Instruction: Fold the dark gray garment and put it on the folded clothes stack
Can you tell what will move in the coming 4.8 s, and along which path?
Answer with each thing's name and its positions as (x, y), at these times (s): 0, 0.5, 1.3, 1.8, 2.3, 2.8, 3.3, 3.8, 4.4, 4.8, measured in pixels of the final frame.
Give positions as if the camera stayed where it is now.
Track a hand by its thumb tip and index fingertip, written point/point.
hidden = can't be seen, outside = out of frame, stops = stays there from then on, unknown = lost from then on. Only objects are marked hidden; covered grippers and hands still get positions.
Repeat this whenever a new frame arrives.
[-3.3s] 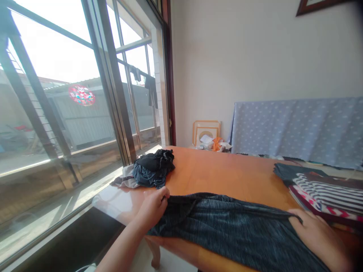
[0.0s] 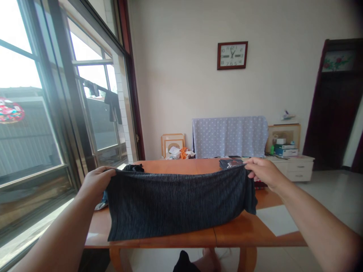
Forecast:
dark gray heathered garment: (181, 204) (181, 204) (187, 198) (186, 203) (184, 202) (184, 201) (186, 199) (184, 200) (187, 201) (190, 205)
right hand: (246, 167)/(244, 166) (235, 167)/(235, 165) (242, 212)/(237, 208) (250, 219)/(245, 217) (221, 212)/(217, 213) (217, 216)/(213, 214) (212, 212)/(211, 214) (211, 202)/(215, 209) (214, 211)/(216, 216) (202, 219)/(202, 222)

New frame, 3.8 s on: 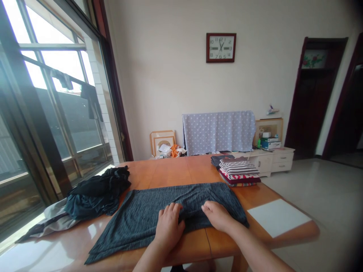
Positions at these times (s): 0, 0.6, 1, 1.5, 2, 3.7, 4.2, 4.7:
dark gray heathered garment: (173, 208) (177, 209) (181, 213) (180, 212) (179, 213) (185, 209) (187, 208) (187, 211)
left hand: (181, 221)/(184, 212) (178, 229)/(182, 231) (169, 236)/(173, 233) (128, 246)/(136, 237) (128, 243)/(134, 238) (128, 200)/(131, 194) (129, 197)/(130, 194) (133, 195)/(132, 191)
right hand: (204, 206)/(208, 215) (207, 218)/(210, 224) (195, 229)/(195, 234) (178, 231)/(178, 234) (178, 226)/(182, 235) (180, 232)/(176, 231) unknown

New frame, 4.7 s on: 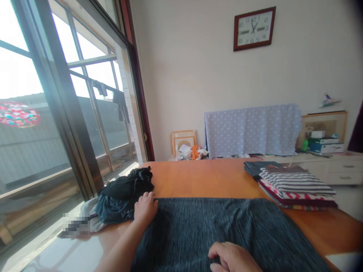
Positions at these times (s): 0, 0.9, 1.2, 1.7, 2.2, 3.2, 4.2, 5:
dark gray heathered garment: (218, 230) (209, 224) (215, 227) (222, 221) (218, 215) (218, 215) (204, 233) (213, 236)
left hand: (156, 202)/(154, 197) (225, 228)/(224, 223) (240, 250)/(233, 230) (240, 250)/(232, 228) (237, 233)/(225, 213) (240, 235)/(227, 214) (244, 237)/(229, 216) outside/(307, 258)

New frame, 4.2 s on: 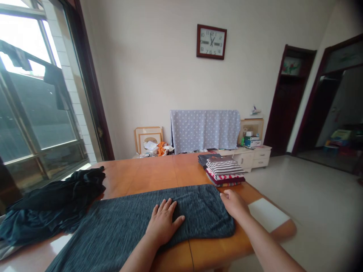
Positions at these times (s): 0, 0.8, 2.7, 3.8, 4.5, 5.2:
dark gray heathered garment: (150, 223) (154, 222) (142, 229) (111, 246) (103, 246) (110, 244)
left hand: (183, 217)/(177, 204) (221, 229)/(219, 219) (210, 217)/(201, 210) (116, 239)/(119, 230) outside/(60, 260) (85, 266)/(89, 249)
right hand: (222, 194)/(223, 196) (219, 199)/(221, 200) (206, 190)/(206, 189) (140, 189)/(142, 188) (83, 215)/(88, 216) (95, 233)/(97, 221)

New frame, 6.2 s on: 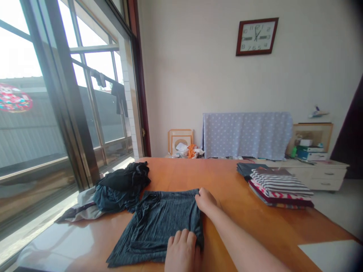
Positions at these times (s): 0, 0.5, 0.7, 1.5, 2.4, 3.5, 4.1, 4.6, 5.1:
dark gray heathered garment: (166, 223) (208, 217) (211, 215) (213, 215) (213, 213) (211, 214) (210, 215) (210, 216) (207, 215)
left hand: (196, 249)/(197, 247) (252, 242)/(248, 240) (224, 219)/(226, 222) (180, 203)/(183, 200) (190, 201)/(189, 197) (183, 186)/(183, 187) (186, 188)/(187, 187) (190, 191)/(190, 189) (179, 187)/(181, 186)
right hand: (197, 197)/(200, 196) (234, 189)/(235, 189) (223, 192)/(223, 194) (213, 227)/(209, 226) (213, 235)/(204, 229) (220, 197)/(217, 200) (230, 190)/(227, 183) stops

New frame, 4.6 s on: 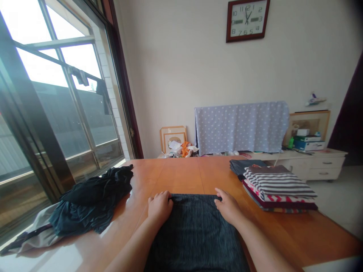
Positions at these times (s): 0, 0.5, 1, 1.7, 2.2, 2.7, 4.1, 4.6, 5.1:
dark gray heathered garment: (194, 231) (191, 230) (192, 228) (192, 227) (193, 229) (193, 229) (193, 229) (188, 232) (185, 232)
left hand: (171, 201)/(171, 199) (158, 197)/(162, 195) (164, 198)/(162, 196) (168, 198)/(169, 195) (180, 209)/(174, 197) (193, 215)/(188, 201) (184, 255)/(178, 229) outside (232, 269)/(228, 258)
right hand: (217, 200)/(215, 189) (218, 198)/(217, 190) (218, 197)/(217, 191) (215, 197)/(210, 193) (207, 212)/(209, 199) (207, 213)/(209, 200) (216, 249)/(215, 224) (237, 238)/(250, 254) (230, 227)/(235, 238)

